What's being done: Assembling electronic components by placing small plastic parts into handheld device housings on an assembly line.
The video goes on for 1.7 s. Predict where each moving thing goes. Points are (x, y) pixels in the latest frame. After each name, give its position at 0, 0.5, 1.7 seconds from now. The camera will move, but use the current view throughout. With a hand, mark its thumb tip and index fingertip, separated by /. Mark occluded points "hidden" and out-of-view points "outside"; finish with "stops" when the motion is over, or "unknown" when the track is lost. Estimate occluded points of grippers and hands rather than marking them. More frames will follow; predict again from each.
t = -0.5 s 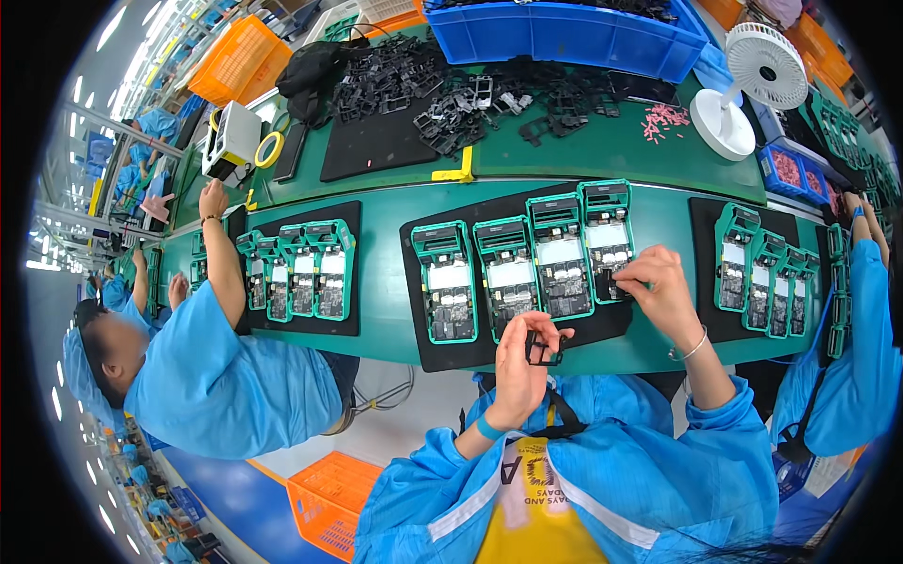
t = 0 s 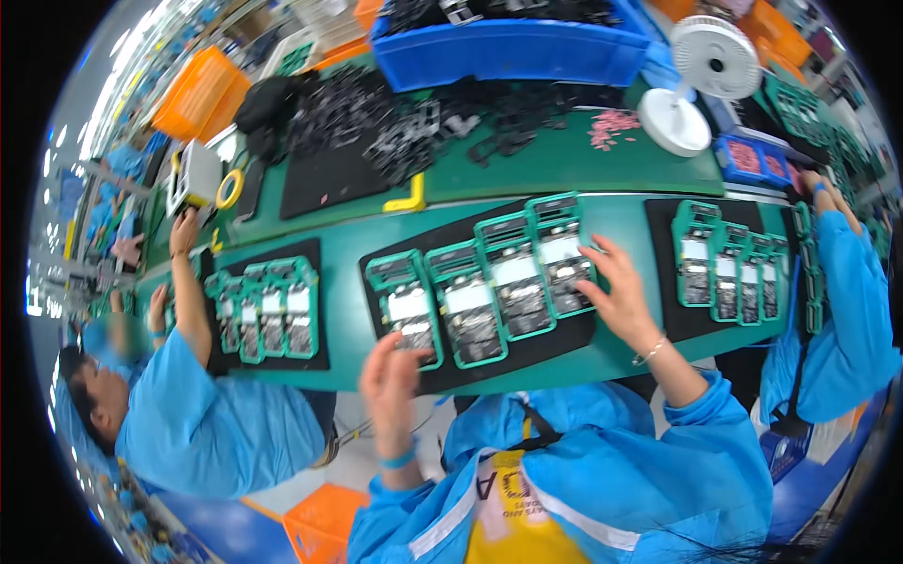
black mat with four green device housings: (480, 293) (474, 302) (741, 256)
left hand: (398, 353)/(401, 335) (376, 338)/(371, 332) (679, 290)/(642, 250)
right hand: (582, 286)/(587, 255) (556, 267)/(562, 246) (782, 250)/(780, 242)

